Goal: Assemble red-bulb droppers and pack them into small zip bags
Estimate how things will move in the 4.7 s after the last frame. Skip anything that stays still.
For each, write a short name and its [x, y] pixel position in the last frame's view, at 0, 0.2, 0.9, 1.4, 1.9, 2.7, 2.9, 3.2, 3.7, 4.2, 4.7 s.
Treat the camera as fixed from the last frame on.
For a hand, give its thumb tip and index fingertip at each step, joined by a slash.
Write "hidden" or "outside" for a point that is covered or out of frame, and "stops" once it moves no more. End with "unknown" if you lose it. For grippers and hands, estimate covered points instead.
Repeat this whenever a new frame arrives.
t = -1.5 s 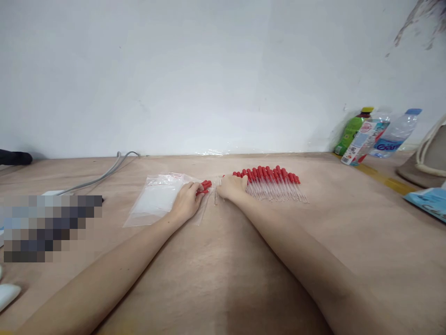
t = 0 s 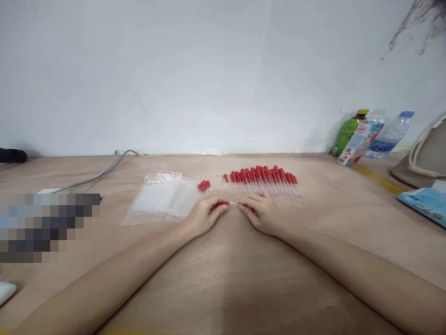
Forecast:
red rubber bulb: [224, 203] [224, 206] [223, 208] [220, 211] [221, 213] [239, 179] [234, 177] [233, 178] hidden hidden hidden
clear glass dropper tube: [238, 204] [237, 206] [238, 206] [236, 210] [235, 212] [246, 191] [238, 190] [236, 191] hidden hidden hidden
red rubber bulb: hidden hidden hidden hidden hidden hidden hidden hidden [200, 186] [202, 189] [222, 209]
clear glass dropper tube: hidden hidden hidden hidden hidden hidden hidden hidden [219, 192] [224, 182] [254, 202]
left hand: [227, 207]/[229, 206] [227, 208]/[228, 208] [228, 211]/[230, 208] [227, 214]/[229, 213] [227, 215]/[229, 214] [212, 202]/[207, 199] [212, 202]/[207, 201] [212, 202]/[207, 202] [201, 189]/[200, 187] [203, 191]/[204, 192] [217, 212]/[225, 207]
right hand: [242, 207]/[236, 205] [240, 208]/[233, 205] [246, 209]/[239, 204] [244, 209]/[239, 211] [238, 210]/[241, 216] [246, 181]/[250, 190] [241, 181]/[244, 189] [237, 182]/[243, 190] [222, 183]/[225, 186] [225, 184]/[229, 187] [261, 207]/[253, 202]

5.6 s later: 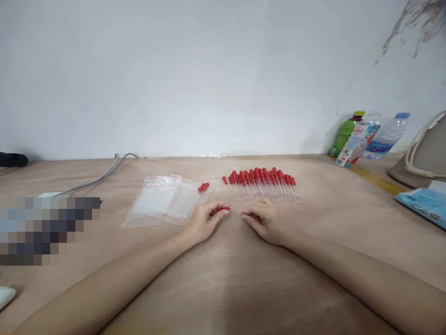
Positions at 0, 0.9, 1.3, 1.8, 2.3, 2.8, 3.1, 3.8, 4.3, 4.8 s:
red rubber bulb: [225, 210] [225, 219] [222, 211] [241, 176] [229, 180] hidden hidden hidden hidden hidden
clear glass dropper tube: [240, 212] [239, 218] [235, 213] [247, 189] hidden hidden hidden hidden hidden hidden
red rubber bulb: hidden [202, 189] [202, 189] [202, 189] [202, 189] [201, 189] [198, 192] [226, 210] [226, 214] [227, 218]
clear glass dropper tube: hidden hidden hidden hidden [215, 194] [216, 195] [235, 191] [243, 210] [239, 215] [239, 218]
left hand: [228, 212]/[230, 211] [231, 221]/[232, 221] [227, 214]/[229, 211] [211, 204]/[207, 205] [210, 198]/[206, 203] [204, 194]/[206, 187] [200, 193]/[200, 194] [227, 213]/[232, 211] [229, 215]/[232, 215] [231, 219]/[233, 220]
right hand: [246, 217]/[242, 219] [242, 217]/[243, 222] [239, 214]/[241, 222] [243, 179]/[246, 186] [227, 183]/[231, 189] [224, 186]/[225, 188] [236, 194]/[239, 197] [251, 215]/[246, 213] [246, 218]/[243, 221] [247, 218]/[242, 222]

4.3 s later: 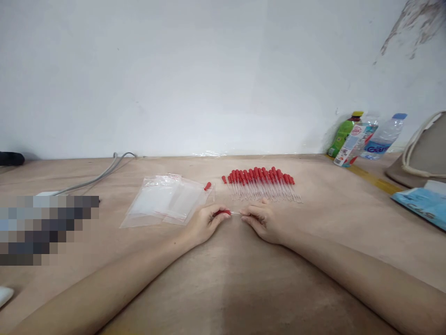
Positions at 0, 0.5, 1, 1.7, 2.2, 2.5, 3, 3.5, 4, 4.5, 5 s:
red rubber bulb: [225, 213] [226, 217] [225, 219] [231, 180] [226, 178] hidden hidden hidden hidden hidden hidden
clear glass dropper tube: [238, 214] [238, 217] [237, 219] [237, 193] [229, 190] hidden hidden hidden hidden hidden hidden
red rubber bulb: [208, 186] [208, 186] [208, 186] [208, 186] [208, 186] [208, 186] [205, 192] [218, 211] [222, 208] [224, 212] [223, 217]
clear glass dropper tube: [215, 195] [215, 195] [215, 195] [215, 195] [215, 195] [213, 195] [229, 194] [249, 203] [238, 208] [237, 213] [237, 216]
left hand: [228, 215]/[231, 214] [230, 219]/[232, 219] [231, 222]/[233, 221] [206, 195]/[205, 186] [208, 199]/[211, 188] [208, 198]/[208, 193] [201, 194]/[203, 198] [219, 212]/[224, 205] [227, 211]/[229, 209] [226, 215]/[229, 215] [229, 221]/[230, 220]
right hand: [245, 217]/[242, 220] [246, 218]/[241, 221] [239, 219]/[241, 226] [237, 187]/[238, 194] [229, 181]/[233, 186] [214, 188]/[221, 192] [234, 197]/[238, 199] [257, 206]/[250, 204] [246, 211]/[237, 209] [244, 215]/[236, 214] [245, 215]/[236, 216]

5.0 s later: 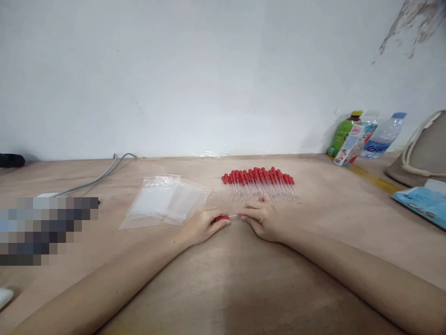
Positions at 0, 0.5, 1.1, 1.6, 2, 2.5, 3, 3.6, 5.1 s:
red rubber bulb: [222, 218] [222, 220] [225, 206] [236, 174] [227, 178] hidden hidden hidden hidden
clear glass dropper tube: [236, 216] [235, 219] [238, 212] [241, 188] hidden hidden hidden hidden hidden
small clear zip bag: [191, 203] [191, 203] [191, 203] [191, 203] [191, 203] [191, 203] [190, 202] [226, 216] [245, 223]
left hand: [229, 221]/[230, 221] [230, 222]/[229, 222] [222, 213]/[223, 201] [211, 204]/[206, 196] [211, 204]/[206, 197] [208, 198]/[207, 199] [189, 194]/[186, 199] [230, 214]/[234, 215] [226, 246]/[238, 241]
right hand: [244, 215]/[236, 216] [238, 217]/[236, 223] [241, 212]/[239, 219] [238, 179]/[240, 186] [231, 181]/[235, 186] [241, 208]/[246, 212] [255, 228]/[245, 217] [273, 202]/[268, 199] [258, 241]/[245, 208]

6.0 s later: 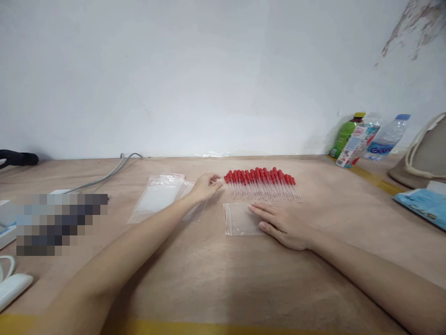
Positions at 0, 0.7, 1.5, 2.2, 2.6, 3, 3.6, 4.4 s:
red-bulb dropper: [232, 186] [228, 195] [220, 211] [244, 222] [237, 219] [244, 222] [244, 214] [244, 214]

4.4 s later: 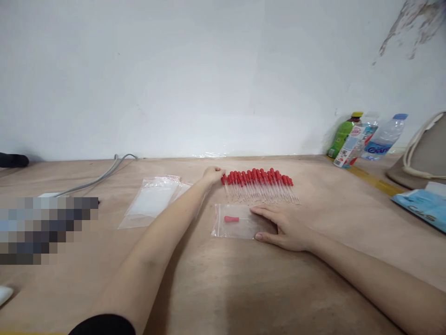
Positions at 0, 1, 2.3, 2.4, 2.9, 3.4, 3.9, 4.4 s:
red-bulb dropper: [226, 183] [209, 217] [230, 223] [233, 221] [237, 222] stops
red-bulb dropper: [226, 189] [226, 189] [226, 189] [226, 189] [226, 189] [226, 189] [225, 188] [192, 192]
left hand: [227, 169]/[224, 175] [200, 208]/[197, 209] [221, 228]/[215, 220] [225, 226]/[218, 218] [227, 225]/[218, 214] [215, 195]/[211, 195] [227, 189]/[228, 183] [197, 188]/[186, 174]

